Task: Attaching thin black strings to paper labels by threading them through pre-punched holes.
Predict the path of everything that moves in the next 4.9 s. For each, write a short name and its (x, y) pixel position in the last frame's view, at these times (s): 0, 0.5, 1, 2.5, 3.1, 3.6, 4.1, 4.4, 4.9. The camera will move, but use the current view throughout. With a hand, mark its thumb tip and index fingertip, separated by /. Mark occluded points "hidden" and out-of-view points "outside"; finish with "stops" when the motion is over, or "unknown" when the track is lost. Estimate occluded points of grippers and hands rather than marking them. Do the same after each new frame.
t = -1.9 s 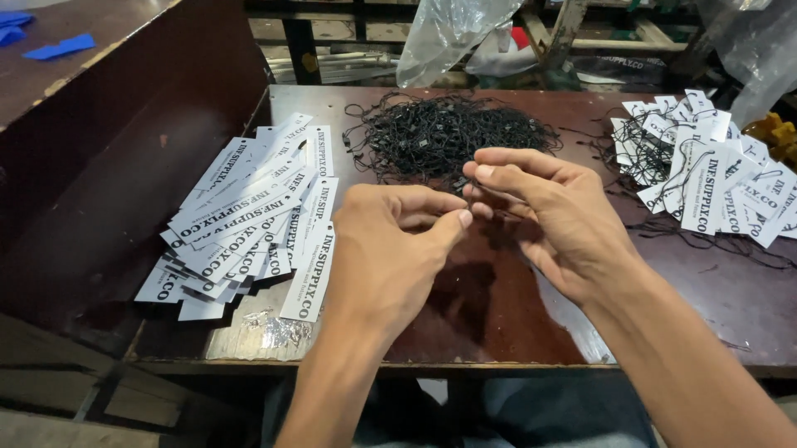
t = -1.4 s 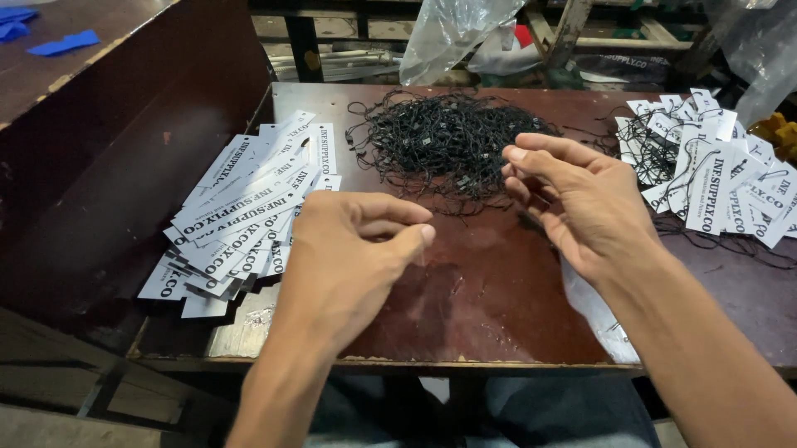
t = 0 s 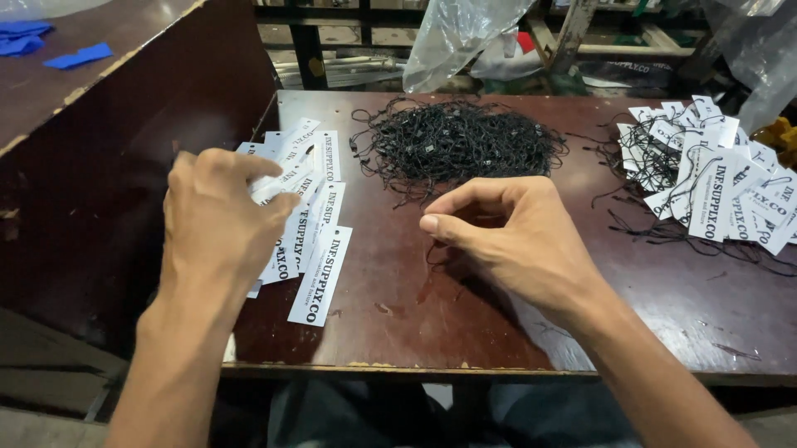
thin black string: (432, 249) (430, 250) (412, 238) (417, 195) (388, 168) (405, 160) (437, 198) (437, 178) (444, 176)
white printed paper label: hidden (261, 200) (343, 192) (436, 255) (426, 216) (438, 204) (436, 196) (436, 181) (442, 172)
left hand: (293, 198)/(275, 166) (275, 192)/(284, 199) (350, 174)/(356, 178) (420, 194)/(428, 176) (398, 168)/(392, 158) (403, 157)/(399, 149) (437, 176)/(437, 172) (445, 197)/(438, 193) (460, 202)/(469, 231)
right hand: (420, 221)/(423, 227) (416, 222)/(416, 227) (393, 202)/(392, 220) (419, 181)/(410, 210) (442, 226)/(435, 231) (450, 219)/(449, 227) (447, 205)/(440, 201) (452, 197)/(447, 193) (457, 187)/(459, 182)

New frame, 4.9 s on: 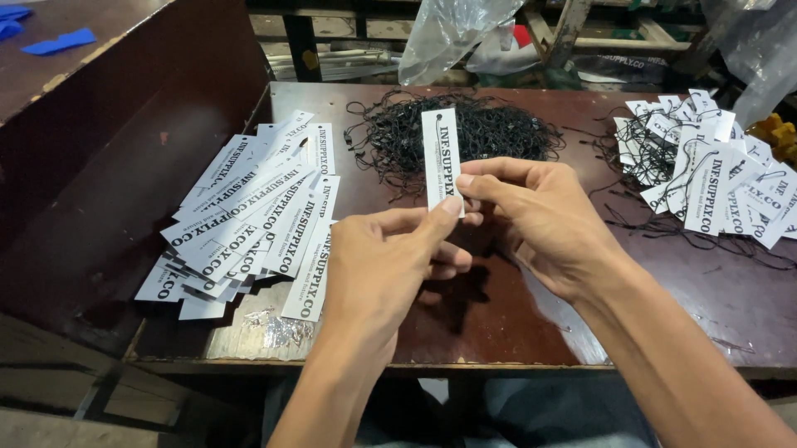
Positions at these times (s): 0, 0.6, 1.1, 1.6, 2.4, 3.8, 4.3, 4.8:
thin black string: (442, 168) (464, 158) (534, 134) (729, 164) hidden (716, 169) stops
white printed paper label: (442, 162) (459, 144) (531, 125) (729, 162) (719, 185) stops
left hand: (458, 196)/(466, 225) (476, 229)/(484, 259) (494, 236)/(473, 230) (426, 211)/(438, 214) (405, 213)/(422, 229) (408, 215)/(421, 226) (456, 205)/(453, 206) (445, 220)/(438, 211)
right hand: (455, 181)/(456, 176) (473, 162)/(474, 155) (543, 147)/(529, 150) (738, 180)/(739, 182) (596, 176)/(597, 173) (467, 206)/(467, 178) (457, 234)/(455, 178) (451, 238)/(452, 178)

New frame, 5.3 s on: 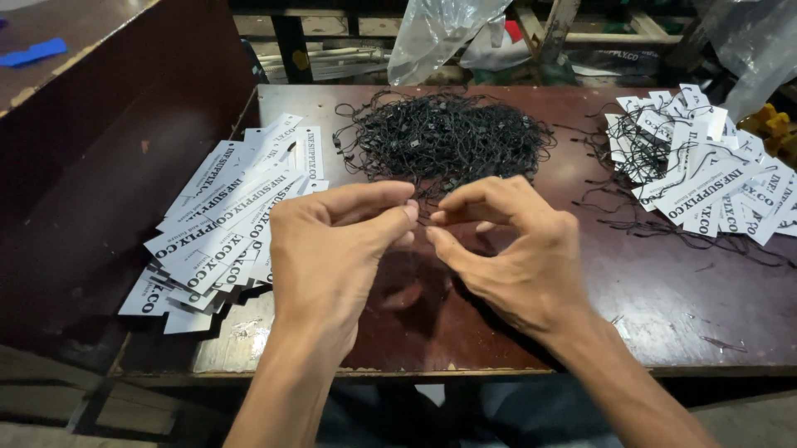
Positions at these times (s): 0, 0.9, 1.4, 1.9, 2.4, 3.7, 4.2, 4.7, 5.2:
thin black string: (421, 214) (418, 207) (396, 194) (369, 208) (349, 218) (409, 242) (405, 243) (407, 245) (415, 240)
white printed paper label: (321, 282) (321, 282) (321, 282) (321, 282) (321, 282) (321, 282) (335, 255) (344, 255) (351, 264)
left hand: (418, 206)/(416, 190) (418, 207)/(405, 183) (367, 207)/(352, 179) (353, 217)/(337, 192) (335, 190)/(328, 173) (336, 210)/(332, 197) (348, 261)/(330, 232) (331, 305)/(336, 296) (305, 364)/(355, 273)
right hand: (431, 234)/(440, 210) (439, 197)/(429, 199) (489, 167)/(485, 168) (523, 149)/(526, 146) (505, 178)/(505, 170) (453, 181)/(446, 175) (450, 200)/(445, 192) (450, 200)/(445, 193) (455, 191)/(450, 184)

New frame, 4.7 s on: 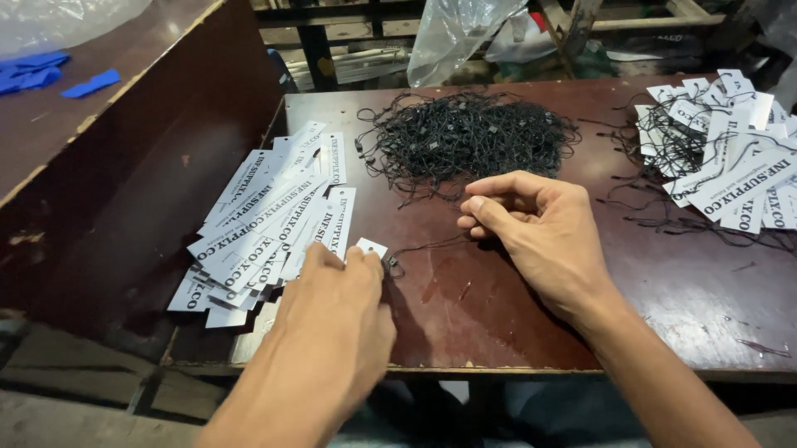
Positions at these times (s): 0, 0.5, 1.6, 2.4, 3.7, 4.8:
thin black string: (426, 245) (435, 244) (449, 260) (466, 213) (455, 219) (405, 177)
white printed paper label: (365, 255) (373, 265) (373, 273) (457, 222) (489, 236) (447, 222)
left hand: (353, 302)/(359, 294) (330, 358)/(377, 273) (368, 287)/(379, 254) (460, 229)/(449, 191) (454, 198)/(452, 185) (363, 158)/(359, 166)
right hand: (466, 201)/(462, 195) (471, 192)/(466, 186) (468, 202)/(470, 209) (462, 214)/(461, 213) (466, 222)/(451, 200) (473, 224)/(466, 236)

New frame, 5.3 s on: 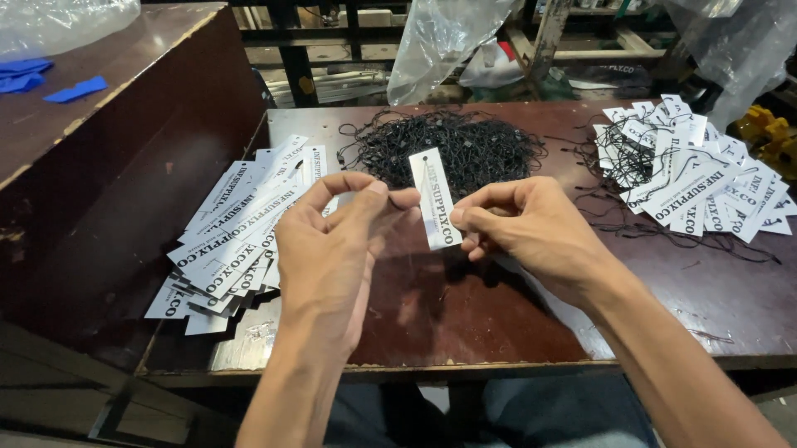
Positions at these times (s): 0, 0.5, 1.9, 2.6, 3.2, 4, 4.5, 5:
thin black string: (411, 187) (435, 194) (680, 162) (657, 165) stops
white printed paper label: (435, 199) (440, 188) (683, 164) (650, 169) stops
thin black string: hidden hidden hidden hidden (473, 176) (463, 146) (411, 189) (410, 217)
left hand: (386, 187)/(377, 180) (430, 220)/(417, 218) (439, 213)/(442, 217) (429, 217)/(434, 220) (370, 229)/(380, 222) (369, 222)/(382, 228) (386, 185)/(399, 186) (417, 183)/(433, 219)
right hand: (450, 213)/(450, 225) (452, 202)/(452, 215) (713, 202)/(708, 183) (646, 196)/(646, 194) (478, 170)/(481, 162) (450, 117)/(454, 123) (432, 172)/(418, 169) (406, 228)/(414, 215)

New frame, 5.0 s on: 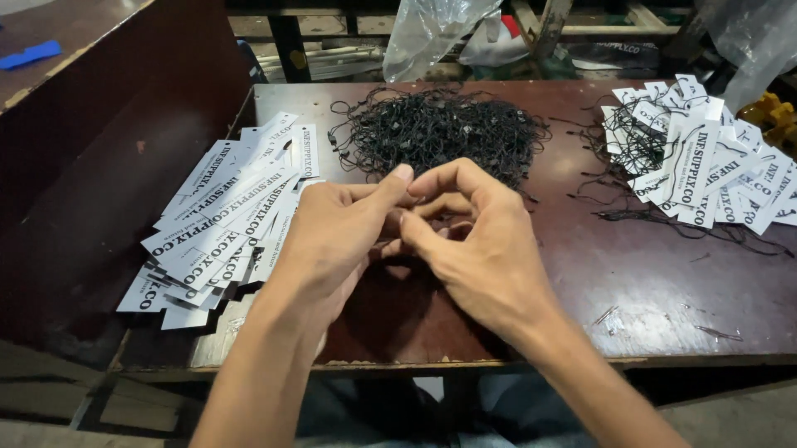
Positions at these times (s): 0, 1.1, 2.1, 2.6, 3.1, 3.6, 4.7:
thin black string: (406, 205) (392, 228) (389, 195) (397, 205) (405, 206) (411, 230) (417, 230)
white printed paper label: (310, 222) (310, 222) (310, 222) (310, 222) (310, 222) (310, 222) (370, 204)
left hand: (414, 167)/(431, 207) (368, 189)/(365, 178) (356, 142)/(336, 127) (378, 196)/(368, 182) (310, 201)/(311, 201) (283, 231)/(278, 188) (395, 191)/(374, 141)
right hand: (401, 217)/(410, 203) (415, 193)/(415, 175) (434, 161)/(427, 170) (433, 156)/(413, 163) (466, 140)/(444, 138) (437, 176)/(441, 181) (428, 155)/(423, 164)

